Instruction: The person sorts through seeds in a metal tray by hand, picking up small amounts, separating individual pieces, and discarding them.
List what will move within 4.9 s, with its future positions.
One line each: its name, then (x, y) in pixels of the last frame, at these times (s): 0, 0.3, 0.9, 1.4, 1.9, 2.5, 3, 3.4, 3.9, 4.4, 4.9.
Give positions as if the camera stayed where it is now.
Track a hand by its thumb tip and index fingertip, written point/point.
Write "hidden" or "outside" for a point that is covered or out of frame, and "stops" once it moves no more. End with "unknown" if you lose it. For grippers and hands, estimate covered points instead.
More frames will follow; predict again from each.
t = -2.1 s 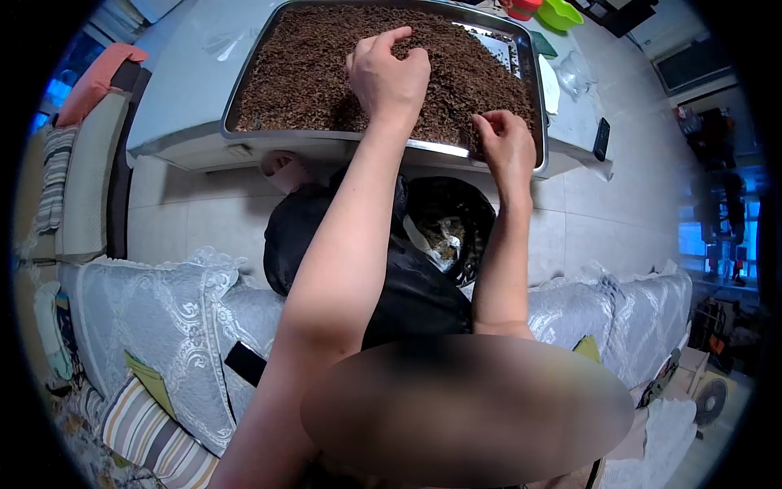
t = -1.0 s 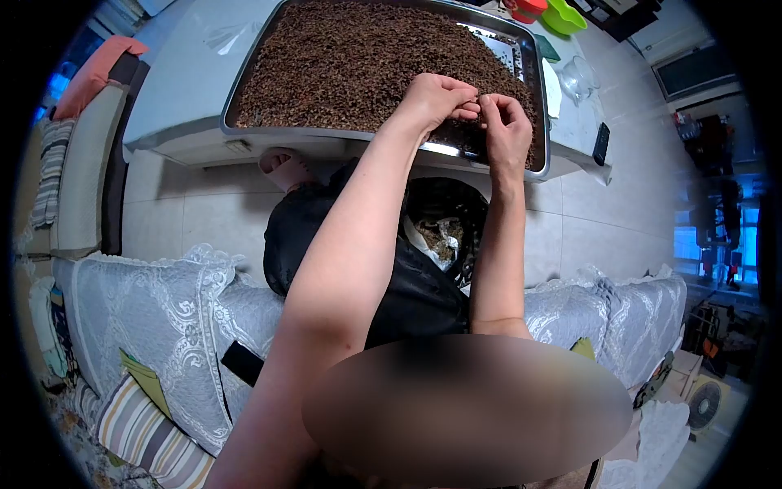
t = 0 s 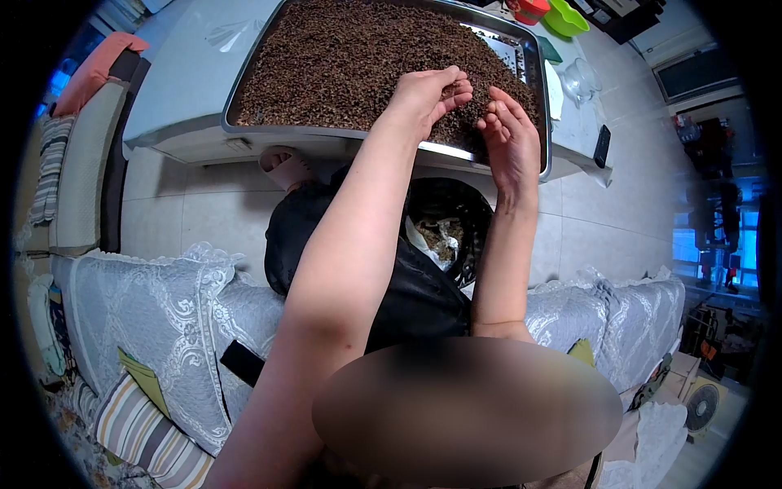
small bunch of brown seeds: (457, 88) (451, 90) (466, 100) (460, 105) (482, 108) (443, 98) (446, 95) (449, 92) (465, 97) (480, 97) (480, 97)
left hand: (452, 68)/(461, 76) (451, 69)/(464, 77) (463, 89)/(469, 86) (461, 91)/(469, 93) (480, 98)/(479, 102) (452, 71)/(461, 77) (495, 95)/(499, 106) (450, 70)/(468, 75) (451, 68)/(483, 82) (467, 77)/(472, 82) (470, 76)/(481, 80)
right hand: (500, 102)/(492, 92) (491, 163)/(488, 163) (477, 108)/(484, 101) (476, 114)/(480, 108) (487, 109)/(493, 107) (508, 106)/(508, 104) (509, 97)/(497, 91) (500, 141)/(495, 143) (469, 107)/(475, 103) (499, 91)/(493, 87) (494, 92)/(489, 83)

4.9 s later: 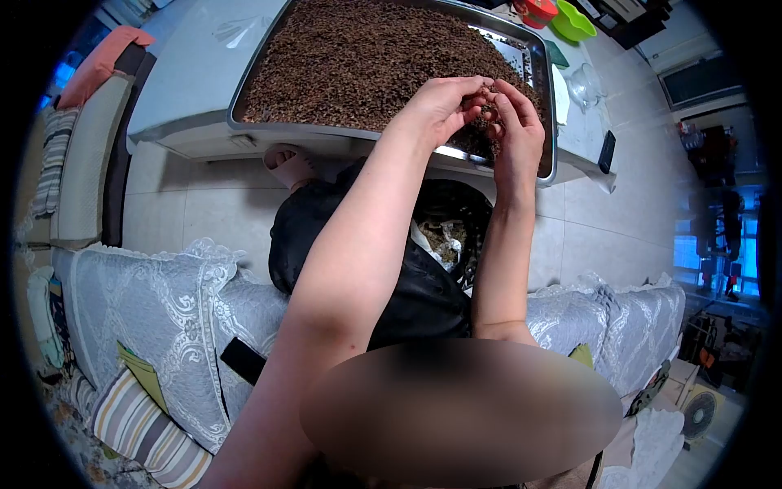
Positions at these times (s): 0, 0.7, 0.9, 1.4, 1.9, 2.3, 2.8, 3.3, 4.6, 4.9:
left hand: (478, 78)/(489, 83) (487, 85)/(500, 90) (487, 87)/(499, 91) (490, 89)/(501, 94) (491, 89)/(493, 94) (489, 87)/(496, 93) (491, 94)/(498, 95) (479, 85)/(477, 79) (428, 64)/(434, 59) (416, 62)/(415, 49)
right hand: (501, 95)/(497, 87) (485, 103)/(496, 96) (492, 105)/(495, 97) (495, 101)/(491, 102) (493, 98)/(488, 99) (507, 95)/(495, 97) (507, 94)/(494, 96) (497, 97)/(490, 100) (543, 118)/(538, 115) (516, 190)/(516, 194)

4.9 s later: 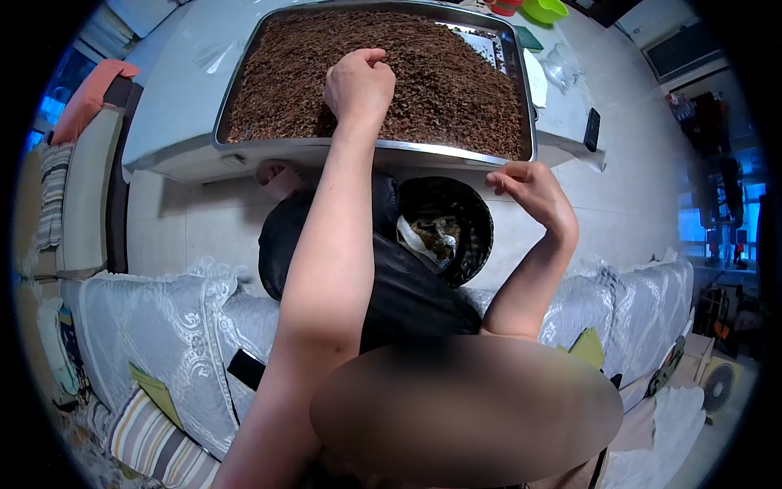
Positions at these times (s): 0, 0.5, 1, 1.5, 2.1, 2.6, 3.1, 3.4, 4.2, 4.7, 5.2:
left hand: (378, 65)/(377, 53) (387, 55)/(378, 40) (458, 71)/(458, 79) (448, 80)/(450, 82) (408, 73)/(412, 65) (416, 65)/(421, 57) (469, 92)/(468, 94) (465, 88)/(467, 93) (449, 76)/(447, 85) (473, 93)/(470, 103) (478, 92)/(475, 101)
right hand: (494, 177)/(495, 181) (450, 94)/(457, 93) (465, 81)/(463, 82) (481, 85)/(474, 82) (488, 140)/(489, 139) (470, 120)/(474, 123) (474, 99)/(473, 100) (477, 98)/(472, 97) (460, 105)/(458, 106) (486, 96)/(475, 91) (491, 91)/(484, 86)

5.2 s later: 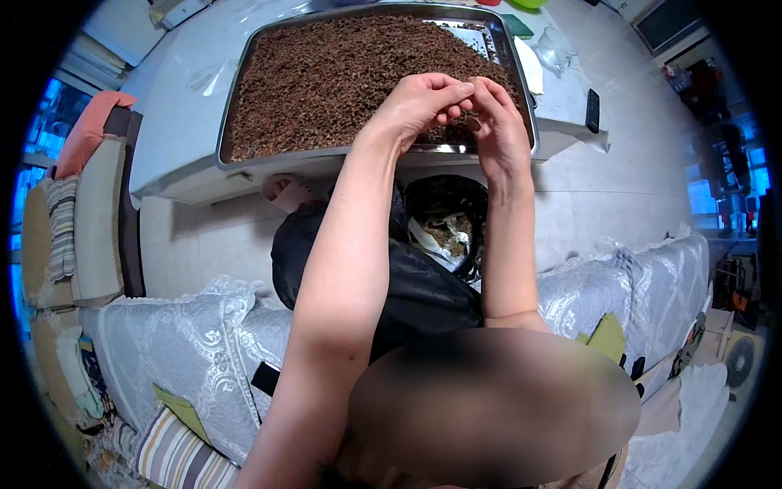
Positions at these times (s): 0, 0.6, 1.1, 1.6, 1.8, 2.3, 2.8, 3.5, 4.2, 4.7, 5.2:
left hand: (471, 86)/(469, 96) (382, 72)/(380, 65) (386, 63)/(380, 52) (413, 77)/(401, 71) (410, 80)/(399, 75) (447, 83)/(448, 88) (458, 87)/(459, 93) (440, 80)/(441, 79) (422, 76)/(416, 85) (409, 75)/(408, 74) (449, 76)/(447, 78)
right hand: (483, 83)/(477, 80) (491, 182)/(492, 186) (472, 126)/(479, 126) (448, 97)/(454, 96) (447, 96)/(453, 97) (451, 95)/(451, 94) (463, 96)/(460, 95) (481, 88)/(475, 85) (452, 113)/(458, 104) (444, 81)/(448, 79) (448, 86)/(451, 82)

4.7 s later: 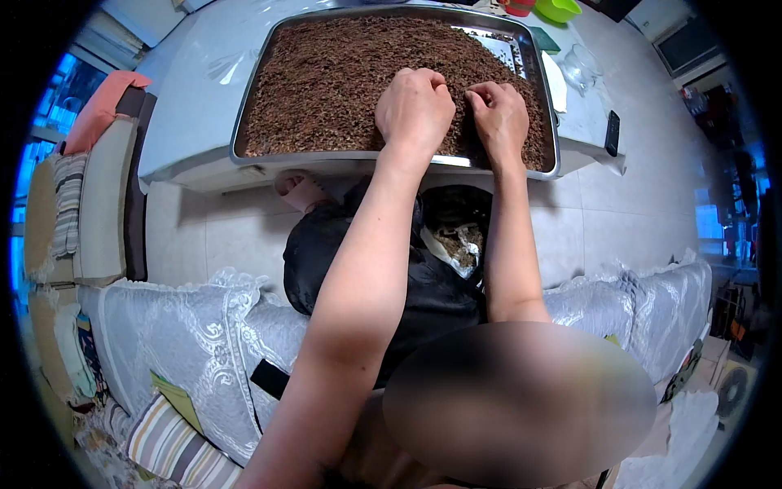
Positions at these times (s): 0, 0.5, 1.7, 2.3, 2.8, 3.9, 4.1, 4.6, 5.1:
small bunch of brown seeds: hidden hidden hidden hidden hidden hidden hidden (472, 98) (488, 104)
left hand: (439, 85)/(437, 83) (480, 90)/(476, 91) (466, 94)/(472, 94) (397, 58)/(401, 65) (356, 55)/(357, 50) (357, 65)/(357, 54) (390, 58)/(393, 46) (470, 91)/(469, 97) (484, 98)/(488, 103)
right hand: (472, 93)/(476, 91) (478, 100)/(480, 96) (498, 99)/(493, 103) (503, 185)/(509, 183) (445, 133)/(448, 125) (442, 102)/(447, 103) (470, 99)/(473, 98) (477, 103)/(481, 101) (490, 100)/(487, 102)

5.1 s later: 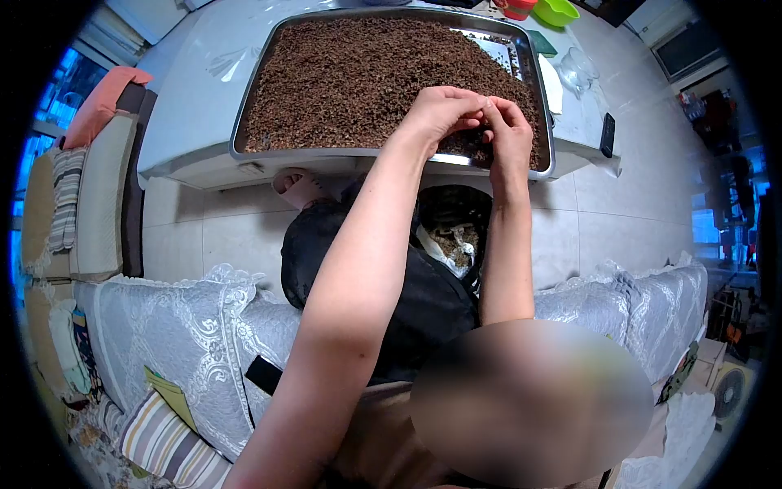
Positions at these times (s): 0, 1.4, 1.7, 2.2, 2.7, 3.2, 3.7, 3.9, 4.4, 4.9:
small bunch of brown seeds: (484, 104) (485, 102) (479, 104) (446, 98) (447, 96) (472, 107) (479, 105) (482, 104) hidden hidden
left hand: (480, 98)/(484, 102) (478, 98)/(480, 101) (479, 105)/(480, 108) (446, 85)/(457, 82) (435, 81)/(458, 83) (471, 97)/(478, 104) (477, 103)/(483, 107) (479, 102)/(480, 107) (386, 75)/(376, 67) (447, 89)/(445, 80)
right hand: (486, 100)/(483, 102) (499, 107)/(493, 104) (486, 105)/(484, 103) (513, 102)/(505, 98) (493, 130)/(495, 127) (476, 107)/(481, 107) (486, 99)/(482, 98) (488, 97)/(482, 100) (499, 173)/(505, 180) (487, 138)/(485, 134)

